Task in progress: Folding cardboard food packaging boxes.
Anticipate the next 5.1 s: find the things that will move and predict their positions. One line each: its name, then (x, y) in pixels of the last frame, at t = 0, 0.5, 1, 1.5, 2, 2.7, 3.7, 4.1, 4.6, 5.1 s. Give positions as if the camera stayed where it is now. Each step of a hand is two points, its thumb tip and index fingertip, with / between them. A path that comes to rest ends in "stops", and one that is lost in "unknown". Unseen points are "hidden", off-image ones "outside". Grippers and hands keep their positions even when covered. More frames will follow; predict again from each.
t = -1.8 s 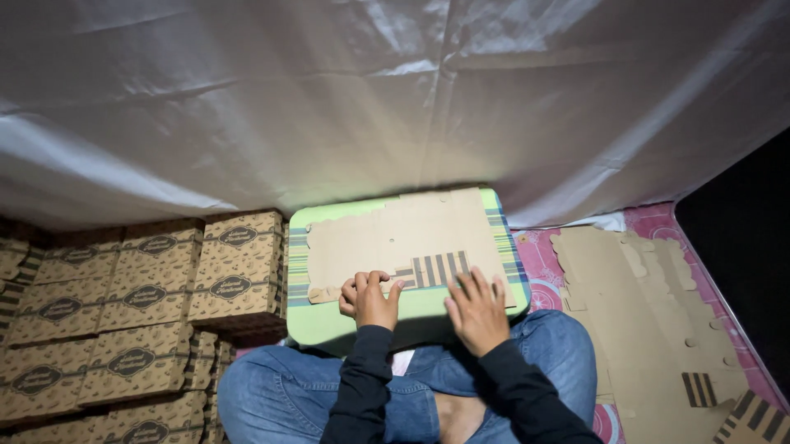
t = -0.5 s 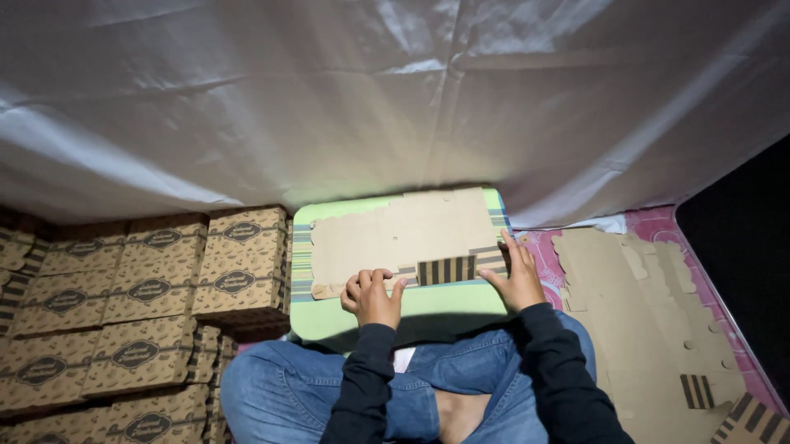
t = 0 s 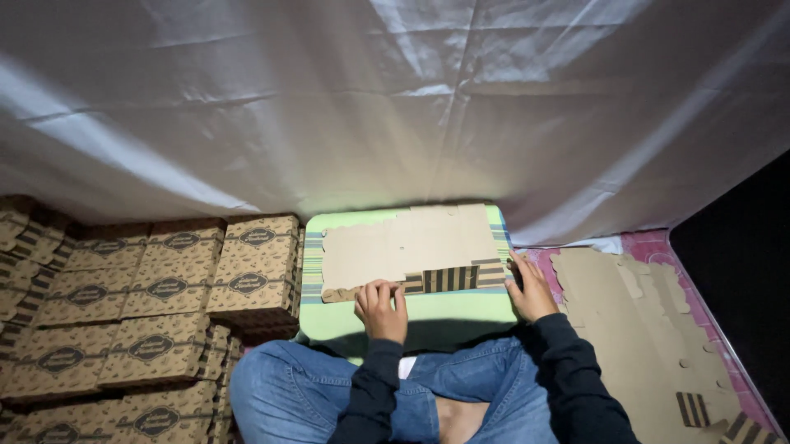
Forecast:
brown cardboard food box: (411, 253) (398, 288) (392, 302) (426, 305) (427, 262) (426, 253) (428, 252) (429, 253) (428, 253) (419, 259)
left hand: (403, 292)/(396, 290) (457, 376)/(434, 349) (363, 387)/(351, 366) (353, 343)/(329, 312) (329, 332)/(327, 336) (386, 315)/(378, 289) (367, 319)/(356, 299) (398, 318)/(370, 298) (396, 307)/(367, 282) (333, 292)/(305, 276)
right hand: (506, 282)/(511, 248) (416, 376)/(405, 347) (467, 313)/(469, 296) (478, 317)/(471, 319) (448, 330)/(442, 334) (402, 304)/(402, 281) (453, 294)/(452, 281) (460, 300)/(457, 282) (473, 297)/(471, 280) (461, 293)/(462, 286)

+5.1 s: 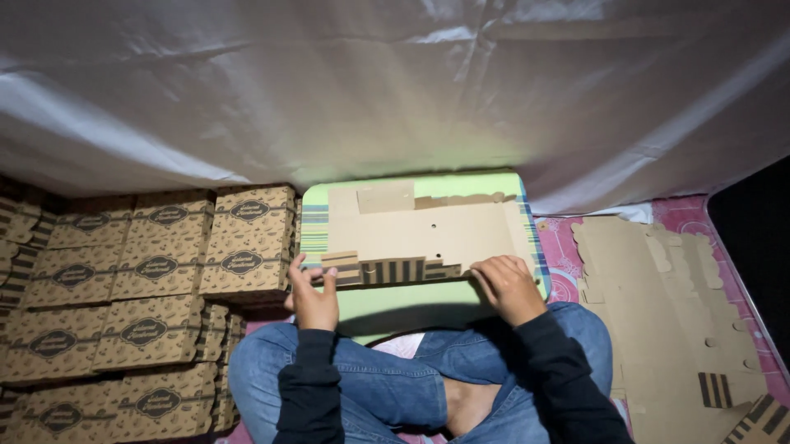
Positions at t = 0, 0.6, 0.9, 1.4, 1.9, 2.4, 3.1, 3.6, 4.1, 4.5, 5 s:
brown cardboard food box: (427, 234) (421, 235) (420, 234) (421, 234) (421, 233) (420, 233) (420, 232) (426, 233) (414, 268) (409, 260) (415, 259)
left hand: (334, 272)/(302, 255) (449, 298)/(446, 271) (452, 304)/(457, 275) (452, 308)/(456, 276) (451, 314)/(456, 276) (448, 317)/(455, 275) (398, 303)/(376, 268) (335, 305)/(333, 295) (444, 374)/(447, 360) (439, 357)/(421, 335) (370, 363)/(365, 348)
right hand: (475, 275)/(476, 268) (453, 274)/(471, 253) (472, 270)/(502, 238) (494, 274)/(520, 246) (522, 276)/(529, 264) (518, 270)/(522, 263) (523, 274)/(525, 259) (525, 262)/(526, 254) (454, 198)/(456, 174) (501, 269)/(507, 250) (475, 344)/(482, 347)

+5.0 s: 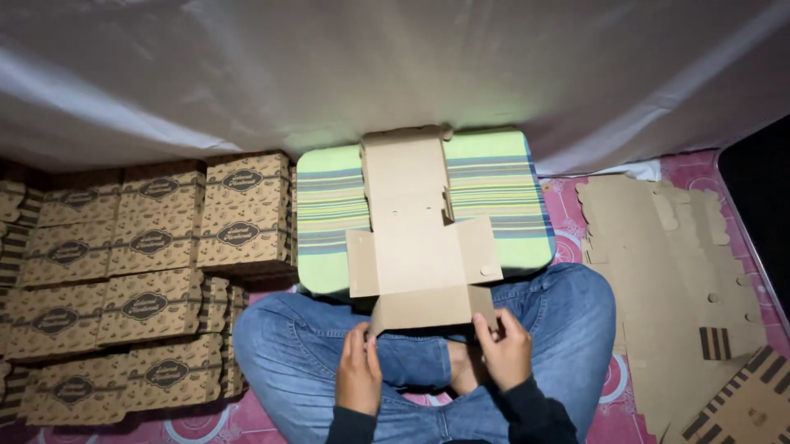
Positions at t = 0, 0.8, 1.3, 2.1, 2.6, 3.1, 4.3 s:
left hand: (371, 339)/(365, 324) (377, 289)/(371, 278) (375, 285)/(369, 274) (362, 287)/(360, 274) (370, 287)/(364, 273) (368, 288)/(368, 279) (469, 303)/(474, 281)
right hand: (477, 318)/(483, 321) (475, 273)/(481, 264) (410, 299)/(410, 289) (376, 301)/(375, 293) (379, 306)/(375, 297) (380, 308)/(377, 298) (493, 285)/(501, 268)

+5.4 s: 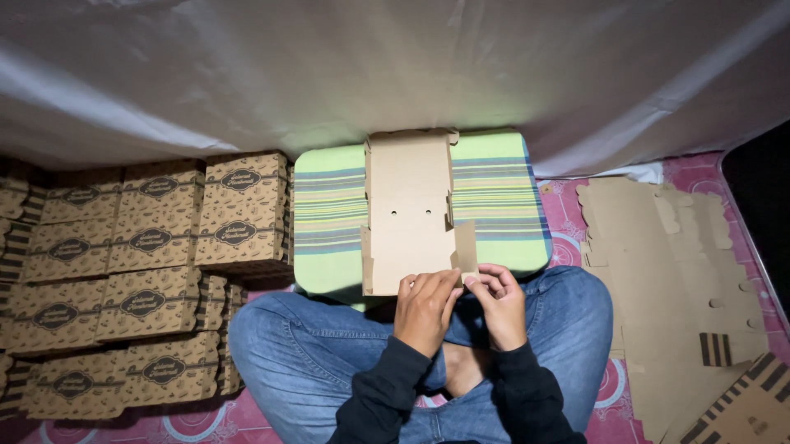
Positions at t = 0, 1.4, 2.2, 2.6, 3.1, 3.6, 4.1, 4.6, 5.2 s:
brown cardboard food box: (412, 218) (407, 220) (407, 219) (407, 218) (410, 215) (408, 220) (402, 227) (408, 233) (419, 234)
left hand: (460, 292)/(456, 270) (459, 292)/(459, 273) (459, 293)/(461, 272) (458, 292)/(462, 270) (371, 239)/(347, 210) (374, 249)/(354, 203) (366, 249)/(362, 209) (374, 237)/(374, 228) (409, 232)/(409, 228)
right hand: (471, 281)/(478, 267) (469, 279)/(474, 267) (481, 275)/(473, 276) (464, 286)/(466, 274) (457, 231)/(462, 208) (445, 227)/(443, 221) (444, 228)/(443, 209) (452, 225)/(454, 220) (451, 225)/(454, 219)

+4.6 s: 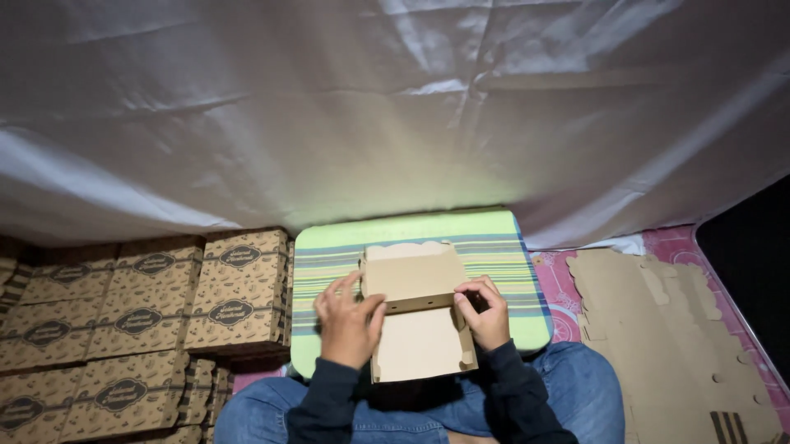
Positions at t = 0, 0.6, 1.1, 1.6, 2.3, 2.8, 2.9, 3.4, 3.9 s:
left hand: (384, 311)/(384, 301) (418, 304)/(418, 301) (382, 340)/(373, 305) (375, 335)/(370, 300) (369, 325)/(355, 303) (369, 326)/(360, 308) (370, 325)/(363, 313) (370, 334)/(364, 321) (378, 339)/(371, 326)
right hand: (458, 296)/(460, 291) (458, 296)/(460, 291) (458, 294)/(459, 290) (370, 325)/(374, 315) (379, 326)/(380, 323) (377, 334)/(378, 318) (376, 333)/(377, 319) (382, 341)/(379, 324) (389, 349)/(386, 329)

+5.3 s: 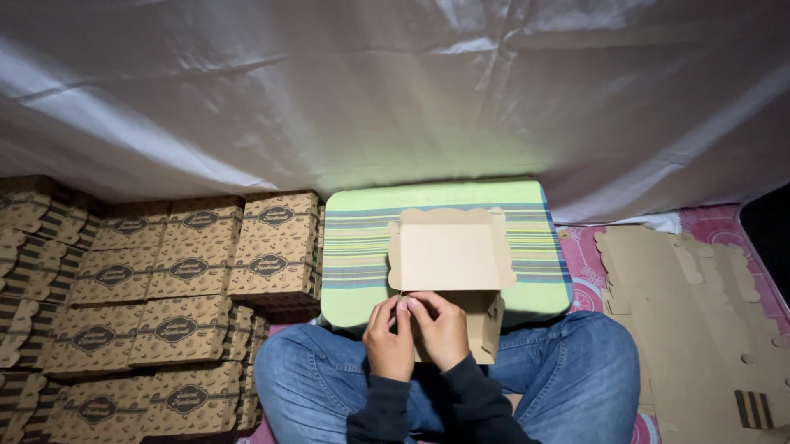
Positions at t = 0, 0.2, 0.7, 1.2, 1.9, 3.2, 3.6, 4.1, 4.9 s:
brown cardboard food box: (451, 287) (441, 289) (435, 278) (446, 294) (462, 308) (461, 317) (460, 317) (461, 315) (472, 315)
left hand: (403, 305)/(398, 297) (394, 302)/(390, 293) (389, 301)/(387, 293) (388, 274)/(381, 256) (411, 288)/(406, 269) (407, 281)/(412, 274) (407, 282)/(411, 274) (413, 289)/(418, 282) (421, 293)/(418, 276)
right hand: (412, 301)/(410, 296) (405, 308)/(406, 299) (496, 271)/(521, 244) (499, 273)/(514, 253) (430, 274)/(431, 258) (427, 289)/(426, 276) stops

